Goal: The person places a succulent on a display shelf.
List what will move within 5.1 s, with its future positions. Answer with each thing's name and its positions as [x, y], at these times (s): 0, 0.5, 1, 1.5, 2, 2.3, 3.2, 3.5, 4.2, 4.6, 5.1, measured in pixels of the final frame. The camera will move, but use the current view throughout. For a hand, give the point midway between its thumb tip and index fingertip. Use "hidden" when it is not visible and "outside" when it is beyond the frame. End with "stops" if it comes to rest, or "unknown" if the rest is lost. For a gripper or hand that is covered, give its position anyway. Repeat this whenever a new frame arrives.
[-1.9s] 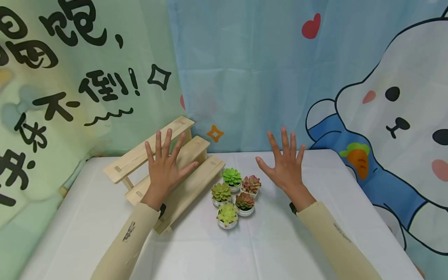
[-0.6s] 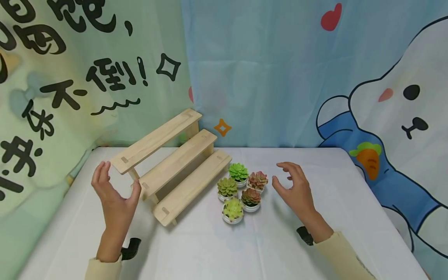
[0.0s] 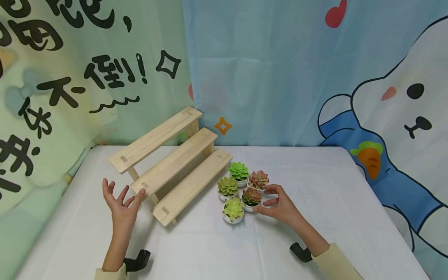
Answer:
red-green succulent in round white pot: [251, 199] [252, 199] [253, 199] [264, 196] [251, 187] [237, 179] [202, 181] [192, 184] [184, 188] stops
left hand: [145, 180] [157, 184] [163, 184] [161, 182] stops
right hand: [272, 193] [266, 199] [263, 195] [273, 192] [262, 183] [248, 177] [215, 178] [206, 181] [198, 185] stops

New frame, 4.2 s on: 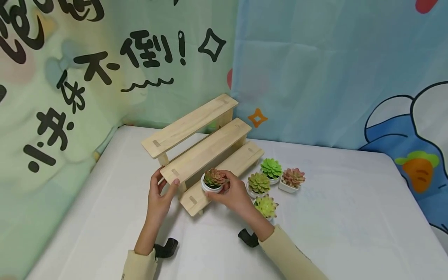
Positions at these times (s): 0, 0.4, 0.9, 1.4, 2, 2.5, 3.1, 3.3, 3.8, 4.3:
pale lime succulent in round white pot: [265, 208] [265, 208] [265, 208] [265, 208] [265, 208] [265, 210] [265, 210] [264, 210] [267, 215] [271, 197]
right hand: [227, 179] [226, 178] [230, 178] [248, 183] [280, 192] [280, 203] [278, 208] [277, 208] [279, 212] [282, 192]

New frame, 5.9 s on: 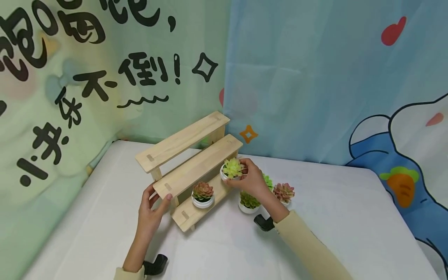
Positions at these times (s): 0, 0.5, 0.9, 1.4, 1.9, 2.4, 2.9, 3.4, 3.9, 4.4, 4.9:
pink succulent in square white pot: [283, 194] [283, 194] [283, 194] [283, 194] [283, 194] [283, 194] [284, 194] [290, 192] [297, 182] [287, 171] [263, 161]
right hand: [247, 168] [243, 170] [243, 171] [250, 169] [286, 164] [301, 183] [294, 191] [297, 189] [302, 181] [293, 169] [272, 160]

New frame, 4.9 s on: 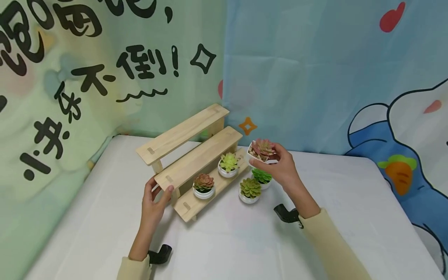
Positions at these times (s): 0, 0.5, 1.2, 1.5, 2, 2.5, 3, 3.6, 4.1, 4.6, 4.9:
pink succulent in square white pot: [262, 152] [235, 151] [201, 152] [193, 153] [190, 154] stops
right hand: [271, 151] [244, 150] [215, 151] [206, 152] [205, 153] [208, 153] [235, 150] [269, 158] [284, 173] [280, 176] [275, 176]

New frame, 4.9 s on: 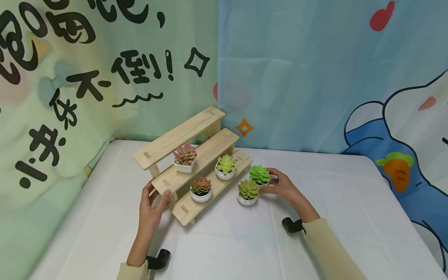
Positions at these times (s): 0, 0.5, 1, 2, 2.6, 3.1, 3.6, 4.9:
bright green succulent in round white pot: [260, 177] [260, 176] [269, 169] [250, 141] [228, 135] [219, 137] stops
right hand: [273, 176] [272, 176] [280, 168] [263, 143] [242, 136] [234, 137] [232, 137] [264, 146]

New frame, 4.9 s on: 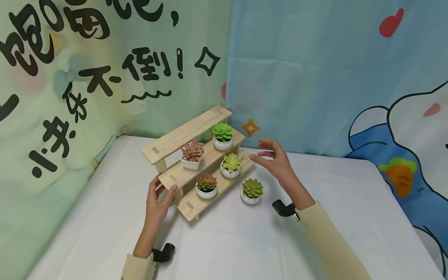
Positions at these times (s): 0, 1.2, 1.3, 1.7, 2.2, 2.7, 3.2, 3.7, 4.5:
olive green succulent in round white pot: [252, 191] [252, 191] [252, 191] [252, 190] [259, 183] [261, 166] [250, 151] [229, 130] [203, 115]
right hand: [269, 146] [264, 187] [264, 187] [264, 187] [270, 179] [271, 164] [261, 149] [241, 130] [217, 117]

